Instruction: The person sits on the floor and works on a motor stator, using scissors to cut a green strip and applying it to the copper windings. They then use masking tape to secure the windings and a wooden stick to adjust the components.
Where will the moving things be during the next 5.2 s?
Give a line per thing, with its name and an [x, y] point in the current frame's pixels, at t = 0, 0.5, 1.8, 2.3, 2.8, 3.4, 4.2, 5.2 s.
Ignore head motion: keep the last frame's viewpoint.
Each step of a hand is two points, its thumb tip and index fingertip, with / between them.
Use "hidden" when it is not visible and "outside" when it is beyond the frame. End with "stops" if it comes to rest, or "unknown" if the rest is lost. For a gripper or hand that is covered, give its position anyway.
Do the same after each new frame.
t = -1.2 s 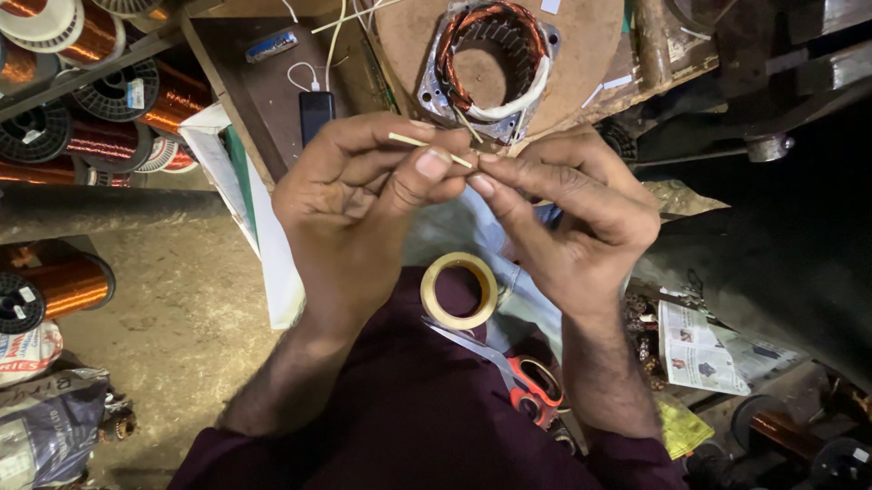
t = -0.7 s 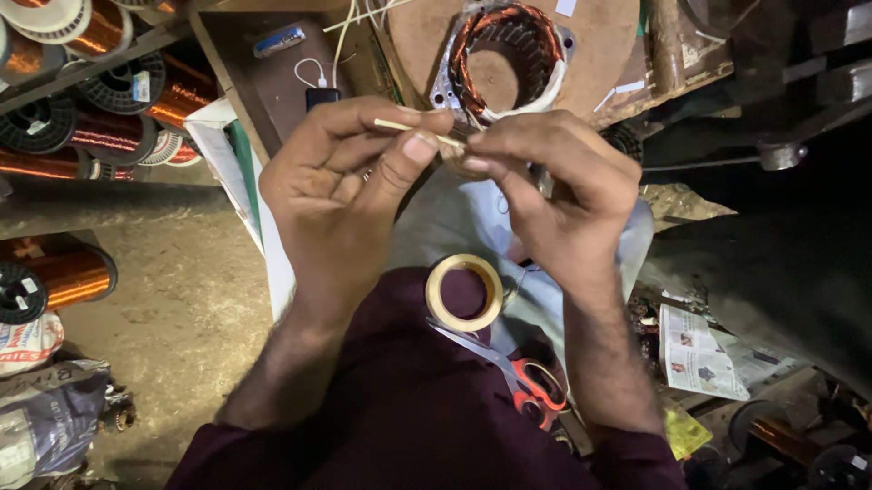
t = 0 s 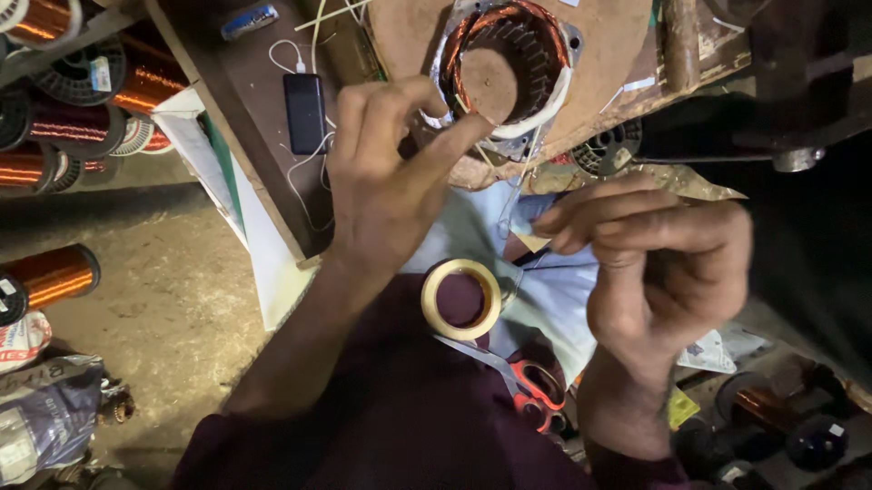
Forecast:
short cream insulating sleeve: [482, 154] [480, 151] [406, 129] [444, 134] stops
roll of masking tape: [461, 299] [461, 299] [461, 299] [461, 299] [461, 299] [461, 299] [450, 286] [473, 269]
left hand: [443, 140]/[479, 115] [452, 146]/[481, 111] [369, 147]/[378, 134] unknown
right hand: [620, 216]/[634, 222] [578, 133]/[586, 127] [452, 217]/[464, 188] [435, 220]/[430, 167] [577, 253]/[589, 230] [561, 262]/[561, 259] [508, 208]/[513, 195] [503, 202]/[508, 188]

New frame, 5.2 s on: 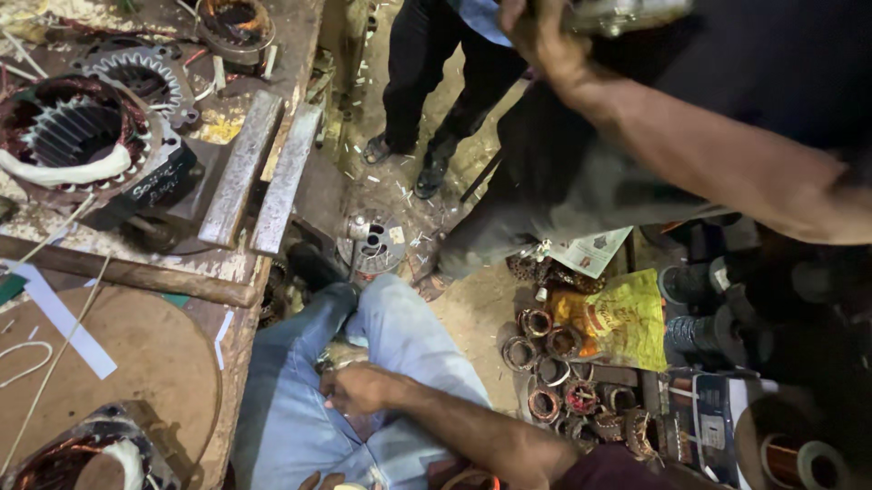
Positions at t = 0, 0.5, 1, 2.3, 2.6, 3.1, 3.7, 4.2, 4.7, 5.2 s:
roll of masking tape: [349, 486] outside outside outside outside outside outside stops
left hand: [376, 462]/[335, 456] [373, 447]/[333, 439] [369, 480]/[328, 469] outside outside outside/[368, 489] outside/[352, 476] stops

